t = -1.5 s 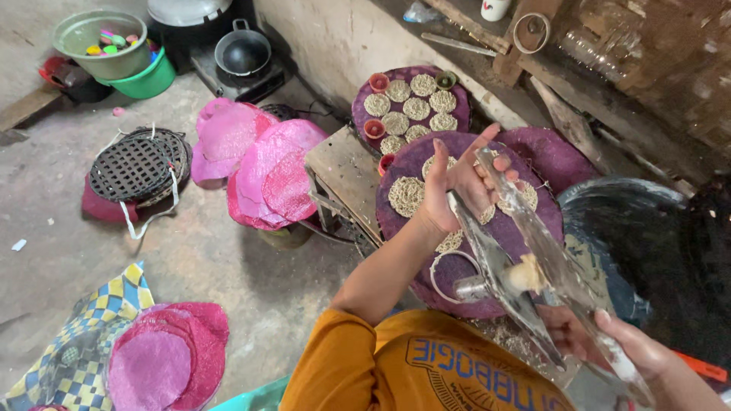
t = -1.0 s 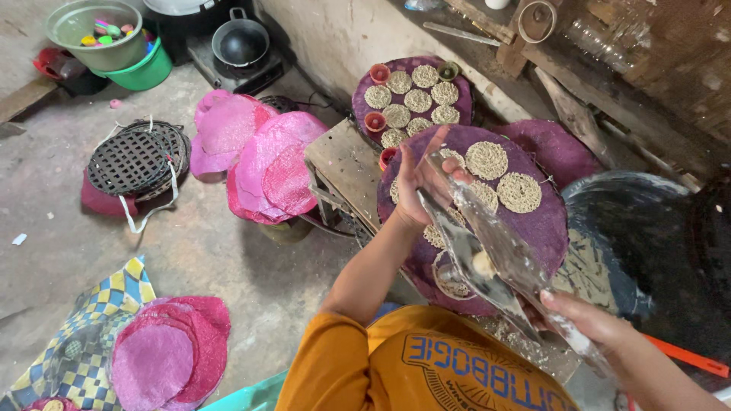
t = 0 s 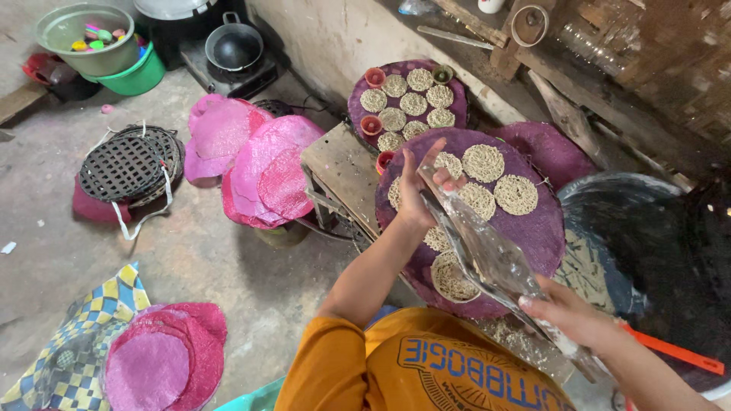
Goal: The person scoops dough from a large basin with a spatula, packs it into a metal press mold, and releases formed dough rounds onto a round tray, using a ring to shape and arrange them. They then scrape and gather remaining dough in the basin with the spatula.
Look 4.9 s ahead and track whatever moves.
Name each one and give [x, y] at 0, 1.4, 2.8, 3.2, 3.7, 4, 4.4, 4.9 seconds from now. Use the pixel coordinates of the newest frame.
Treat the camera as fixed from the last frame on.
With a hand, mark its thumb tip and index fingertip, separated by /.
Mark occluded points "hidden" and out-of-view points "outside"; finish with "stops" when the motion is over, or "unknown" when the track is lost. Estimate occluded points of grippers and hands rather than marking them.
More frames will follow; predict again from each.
metal press mold with barrel: [471, 260] [360, 268] [388, 251] [492, 233] [518, 239] [494, 229] [503, 223] [541, 219]
wooden press plunger: [498, 253] [330, 254] [398, 244] [520, 223] [541, 236] [518, 224] [529, 222] [568, 219]
white shaping ring: [457, 276] [452, 279] [485, 248] stops
left hand: [400, 150]/[443, 143] [341, 233]/[365, 214] [417, 265]/[410, 230] [443, 131]/[489, 127] [463, 121]/[506, 117] [449, 107]/[491, 105] [463, 104]/[504, 107] [517, 223]/[546, 185]
right hand: [525, 301]/[538, 280] [474, 267]/[481, 267] [503, 258]/[505, 245] [558, 264]/[522, 290] [574, 264]/[558, 306] [550, 256]/[532, 284] [554, 262]/[545, 280] [581, 268]/[549, 290]

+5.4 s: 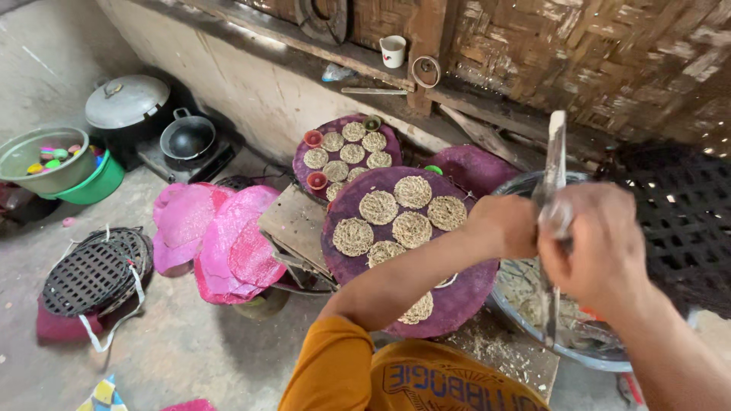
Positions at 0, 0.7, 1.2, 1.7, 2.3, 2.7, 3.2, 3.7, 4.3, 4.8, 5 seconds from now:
metal press mold with barrel: [544, 234] [477, 272] [389, 257] [406, 285] [417, 290] [419, 291] [425, 289] [425, 285] [505, 262] [516, 258] [501, 254]
wooden press plunger: [556, 217] [679, 273] [503, 269] [491, 299] [493, 295] [495, 295] [498, 296] [489, 295] [522, 298] [532, 284] [516, 290]
wooden spatula: hidden hidden [612, 354] [620, 346] [627, 345] [609, 350] [590, 342] [607, 335] [572, 280] [661, 250] [668, 280]
lump of dough: hidden hidden hidden hidden hidden hidden [549, 316] [536, 310] [516, 244] [535, 246] [539, 241]
left hand: [535, 247]/[518, 235] [487, 290]/[498, 212] [430, 258]/[414, 199] [439, 292]/[431, 233] [449, 293]/[443, 239] [451, 297]/[447, 246] [453, 301]/[450, 253] [446, 299]/[446, 255] [508, 265]/[514, 238] [520, 261]/[521, 236] [504, 250]/[505, 230]
right hand: [549, 230]/[563, 199] outside [578, 334]/[573, 332] [600, 349]/[601, 348] [597, 348]/[599, 346] [589, 351]/[588, 350] [558, 349]/[557, 348] [596, 337]/[588, 327] [578, 287]/[549, 285] [602, 270]/[588, 236] [602, 283]/[579, 247]

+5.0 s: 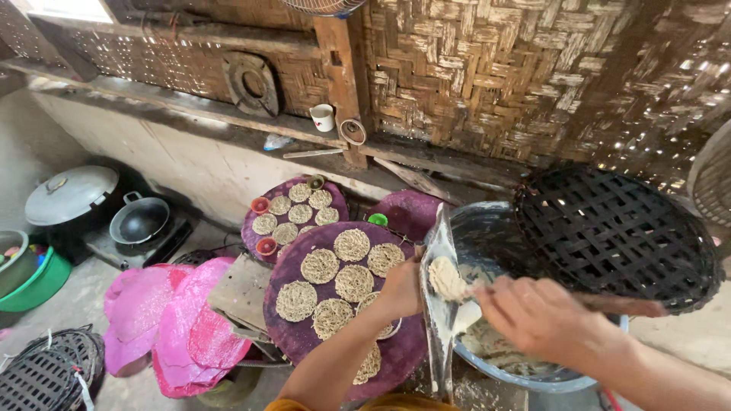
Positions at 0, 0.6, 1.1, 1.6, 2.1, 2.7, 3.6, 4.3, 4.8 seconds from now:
metal press mold with barrel: [440, 291] [460, 290] [426, 266] [440, 270] [454, 274] [352, 252] [388, 297] [400, 278] [412, 285]
wooden press plunger: [459, 325] [476, 320] [451, 324] [471, 307] [476, 321] [435, 301] [429, 285] [439, 268] [444, 271]
wooden spatula: [554, 297] [578, 273] [549, 273] [533, 289] [519, 281] [536, 339] hidden [529, 322] [529, 322]
lump of dough: [448, 279] [466, 281] [427, 255] [441, 259] [455, 265] [353, 247] hidden hidden hidden
left hand: [441, 288]/[439, 268] [461, 292]/[458, 273] [442, 271]/[444, 250] [446, 266]/[439, 248] [454, 280]/[449, 259] [389, 268]/[380, 249] [397, 315]/[394, 290] [400, 299]/[409, 256] [332, 190]/[369, 172]
right hand: [508, 309]/[479, 279] [521, 292]/[536, 280] [548, 283]/[547, 263] [531, 296]/[541, 283] [511, 284]/[521, 272] [512, 317]/[522, 305] [434, 345]/[443, 282] [468, 331]/[446, 284] [487, 302]/[464, 310]

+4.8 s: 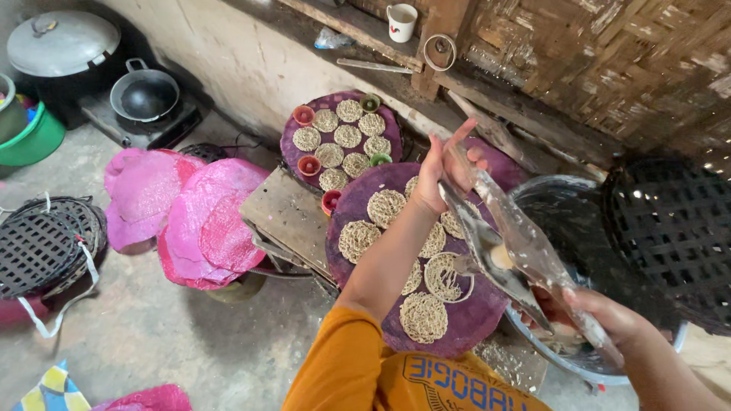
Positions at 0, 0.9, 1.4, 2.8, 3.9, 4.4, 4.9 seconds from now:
metal press mold with barrel: [489, 253] [458, 274] [476, 275] [350, 276] [503, 254] [498, 251] [503, 235]
wooden press plunger: [532, 249] [486, 271] [506, 268] [332, 260] [543, 247] [526, 248] [520, 229]
white shaping ring: [449, 276] [449, 276] [449, 276] [477, 259] stops
left hand: [428, 126]/[477, 114] [399, 154]/[435, 159] [397, 158]/[451, 152] [361, 249]/[357, 228] [447, 116]/[508, 111] [439, 141]/[476, 132] [443, 121]/[477, 113]
right hand: [568, 291]/[522, 285] [516, 319]/[499, 321] [543, 313]/[516, 305] [505, 256]/[510, 260] [577, 282]/[531, 295] [554, 268]/[540, 307] [544, 256]/[537, 281]

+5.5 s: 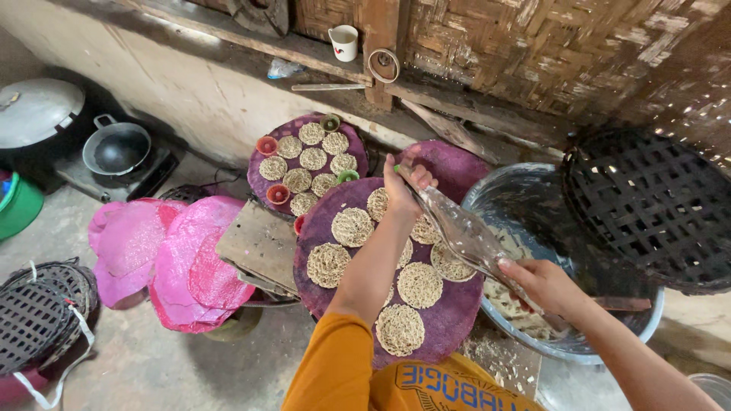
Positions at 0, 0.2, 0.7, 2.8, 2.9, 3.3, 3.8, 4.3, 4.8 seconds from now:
metal press mold with barrel: [463, 245] [467, 246] [557, 202] hidden hidden hidden hidden hidden hidden
wooden press plunger: [475, 240] [483, 241] [579, 197] hidden hidden hidden hidden [650, 204] [650, 204]
red plastic cup: [300, 225] [300, 225] [300, 225] [300, 225] [300, 225] [300, 225] [305, 226] [288, 249] [341, 279]
left hand: [387, 146]/[419, 141] [394, 152]/[427, 146] [468, 213]/[459, 177] [348, 322]/[332, 308] [316, 299]/[289, 290] [314, 265]/[277, 234] [322, 229]/[300, 196] [311, 267]/[277, 226] [346, 309]/[322, 248]
right hand: [504, 264]/[509, 290] [510, 266]/[514, 295] [597, 249]/[577, 257] unknown

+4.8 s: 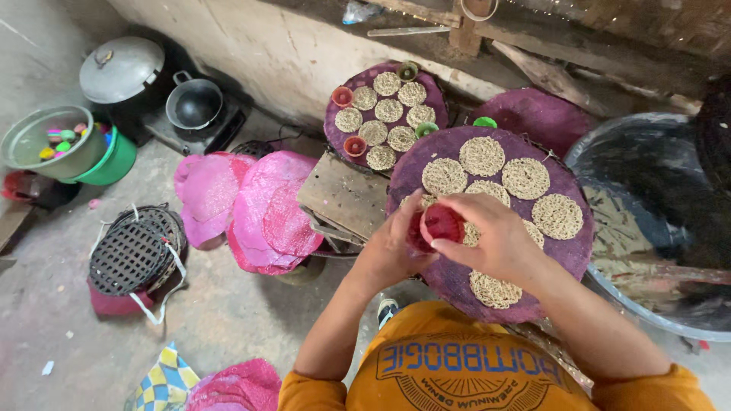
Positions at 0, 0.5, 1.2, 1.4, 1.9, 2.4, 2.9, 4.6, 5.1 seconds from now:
round purple tray of dough rounds: [491, 223] [491, 223] [491, 223] [491, 223] [491, 223] [491, 223] [491, 223] [374, 76] [381, 102]
red plastic cup: [441, 225] [420, 255] [422, 252] stops
orange-red plastic cup: [418, 232] [368, 237] [554, 260] [538, 274] stops
pink plastic cup: hidden hidden [462, 220] [465, 219] [532, 248] [603, 171] [592, 174] [334, 3] [334, 3]
yellow plastic cup: hidden hidden hidden hidden hidden [467, 160] [452, 130] [265, 53] [265, 53]
left hand: [432, 259]/[413, 194] [386, 255]/[338, 204] [468, 248]/[451, 175] [468, 248]/[450, 171] [501, 276]/[525, 205] [445, 175]/[411, 119] [456, 141]/[419, 91] [327, 102]/[333, 97] [353, 123]/[361, 119]
right hand: [441, 245]/[444, 199] [417, 275]/[414, 232] [538, 282]/[550, 224] [529, 296]/[533, 245] [506, 275]/[521, 223] [553, 180]/[584, 132] [550, 186]/[587, 140] unknown

